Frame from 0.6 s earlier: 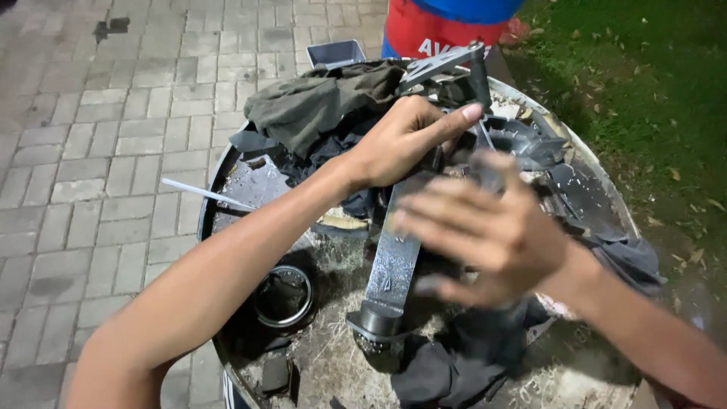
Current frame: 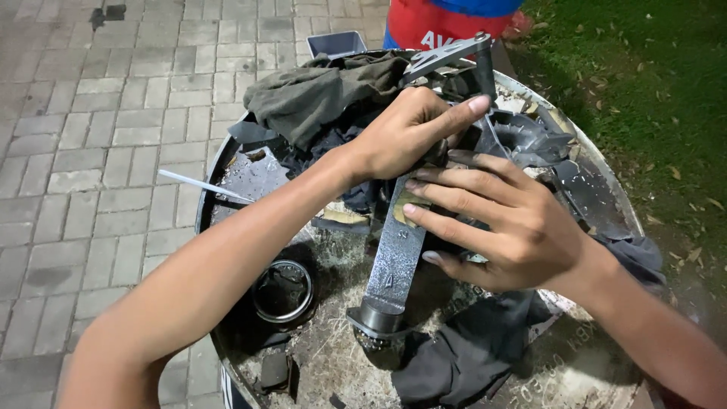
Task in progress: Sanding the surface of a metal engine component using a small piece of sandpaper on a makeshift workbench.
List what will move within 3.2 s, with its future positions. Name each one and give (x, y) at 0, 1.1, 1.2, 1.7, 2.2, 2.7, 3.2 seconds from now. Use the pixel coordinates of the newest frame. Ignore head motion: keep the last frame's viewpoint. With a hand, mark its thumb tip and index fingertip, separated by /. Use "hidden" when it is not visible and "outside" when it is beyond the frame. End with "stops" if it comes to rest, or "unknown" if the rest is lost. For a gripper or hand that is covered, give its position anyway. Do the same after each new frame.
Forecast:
small yellowish piece of sandpaper: (409, 208) (470, 177) (469, 174) (466, 170) (477, 171) (498, 169) (461, 176)
left hand: (483, 105)/(425, 146) (484, 104)/(434, 162) (483, 106)/(432, 158) (484, 106)/(425, 150) (486, 107)/(423, 150) (483, 107)/(425, 155) (484, 106)/(421, 148)
right hand: (429, 257)/(409, 211) (492, 180)/(500, 181) (491, 171)/(488, 175) (457, 174)/(449, 175) (454, 183)/(447, 172) (473, 184)/(460, 169) (452, 197)/(439, 179)

